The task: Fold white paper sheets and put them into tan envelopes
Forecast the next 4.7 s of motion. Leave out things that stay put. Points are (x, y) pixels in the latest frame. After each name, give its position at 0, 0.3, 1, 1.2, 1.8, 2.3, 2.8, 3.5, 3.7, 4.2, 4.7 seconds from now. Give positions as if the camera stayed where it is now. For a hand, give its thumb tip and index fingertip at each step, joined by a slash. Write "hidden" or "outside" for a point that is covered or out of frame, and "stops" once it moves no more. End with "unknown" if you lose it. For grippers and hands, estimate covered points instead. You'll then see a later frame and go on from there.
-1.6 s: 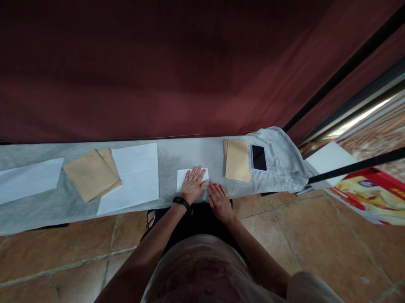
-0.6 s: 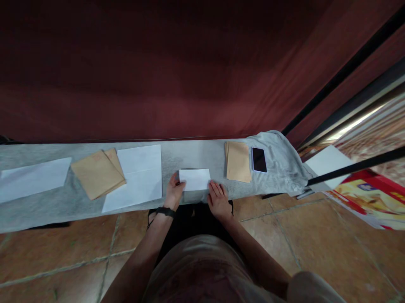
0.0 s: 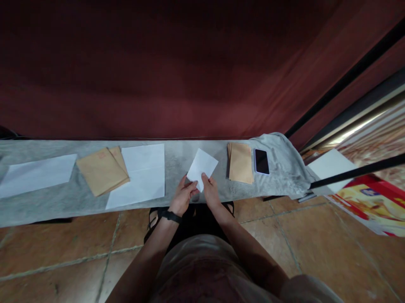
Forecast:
left hand: (197, 181)/(191, 174) (189, 181)/(181, 167) (186, 178)/(190, 169) (191, 179)/(194, 170) (195, 183)/(190, 172) (204, 179)/(202, 169) (198, 179)/(199, 168) (195, 177)/(189, 167) (194, 177)/(187, 168) (205, 188)/(203, 175) (202, 192)/(201, 178)
right hand: (204, 173)/(197, 175) (211, 175)/(211, 171) (205, 182)/(204, 175) (200, 183)/(200, 174) (207, 183)/(209, 172) (209, 183)/(212, 172) (199, 176)/(200, 168) (208, 177)/(212, 167) (210, 177)/(213, 167) (210, 177)/(212, 167) (206, 182)/(206, 172)

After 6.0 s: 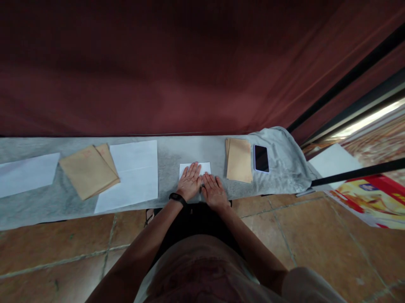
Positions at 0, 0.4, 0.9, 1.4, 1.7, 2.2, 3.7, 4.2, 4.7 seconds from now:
left hand: (200, 178)/(201, 167) (190, 179)/(188, 166) (190, 179)/(189, 167) (194, 179)/(188, 167) (195, 179)/(189, 167) (195, 179)/(189, 167) (198, 181)/(197, 169) (191, 181)/(185, 169) (201, 189)/(197, 175)
right hand: (203, 189)/(203, 177) (202, 186)/(203, 175) (195, 178)/(197, 167) (204, 177)/(206, 166) (213, 176)/(212, 168) (220, 182)/(215, 177) (201, 178)/(201, 168) (204, 177)/(207, 166) (205, 177)/(207, 166)

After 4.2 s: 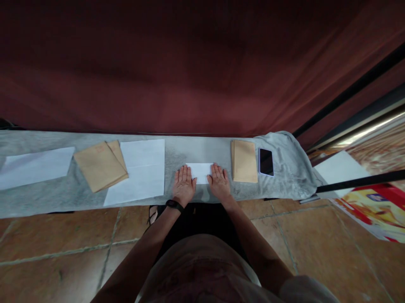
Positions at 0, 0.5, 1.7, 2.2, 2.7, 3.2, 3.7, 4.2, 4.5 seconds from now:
left hand: (196, 180)/(191, 168) (205, 188)/(202, 175) (198, 176)/(194, 165) (196, 177)/(195, 166) (194, 177)/(188, 166) (189, 173)/(187, 165) (191, 172)/(191, 171) (184, 178)/(194, 178) (187, 179)/(196, 174)
right hand: (209, 177)/(212, 166) (210, 177)/(212, 167) (209, 177)/(212, 166) (199, 177)/(200, 167) (208, 177)/(212, 167) (210, 178)/(214, 167) unknown

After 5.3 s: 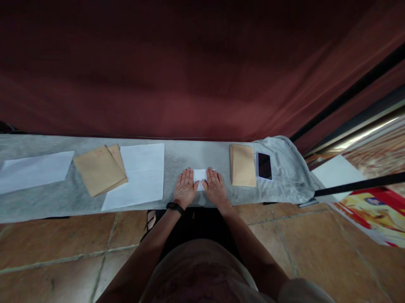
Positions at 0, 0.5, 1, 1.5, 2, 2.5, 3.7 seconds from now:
left hand: (197, 183)/(191, 172) (198, 193)/(198, 180) (198, 200)/(199, 189) (201, 197)/(199, 184) (212, 190)/(212, 179) (203, 184)/(200, 172) (196, 180)/(192, 170)
right hand: (203, 183)/(207, 172) (209, 183)/(211, 172) (188, 184)/(186, 177) (202, 187)/(201, 176) (212, 198)/(210, 187) (212, 198)/(210, 187) (213, 197)/(212, 185)

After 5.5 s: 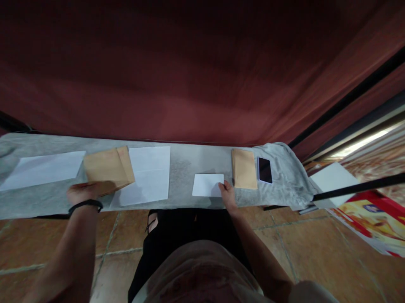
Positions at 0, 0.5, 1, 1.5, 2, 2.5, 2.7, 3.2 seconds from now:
folded white paper: (208, 185) (208, 185) (217, 183) stops
tan envelope: hidden (153, 174) (181, 182) (184, 184) (190, 183) (192, 196) (193, 197) (195, 196)
right hand: (220, 184)/(216, 185) (222, 183)/(220, 177) (203, 187)/(199, 184) (202, 189)/(201, 187) (206, 190)/(204, 187) (209, 201)/(206, 198) (211, 202)/(208, 199) (217, 197)/(214, 194)

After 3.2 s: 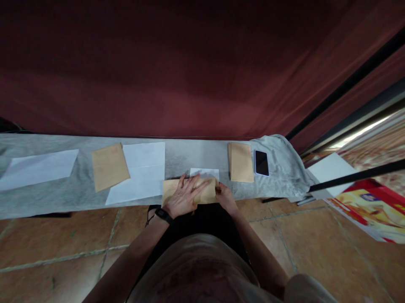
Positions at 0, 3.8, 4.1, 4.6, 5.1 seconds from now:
tan envelope: (190, 191) (185, 188) (171, 186) (161, 188) (160, 189)
left hand: (194, 202)/(206, 182) (188, 197)/(198, 178) (177, 195)/(178, 172) (169, 197)/(167, 174) (170, 199)/(168, 175)

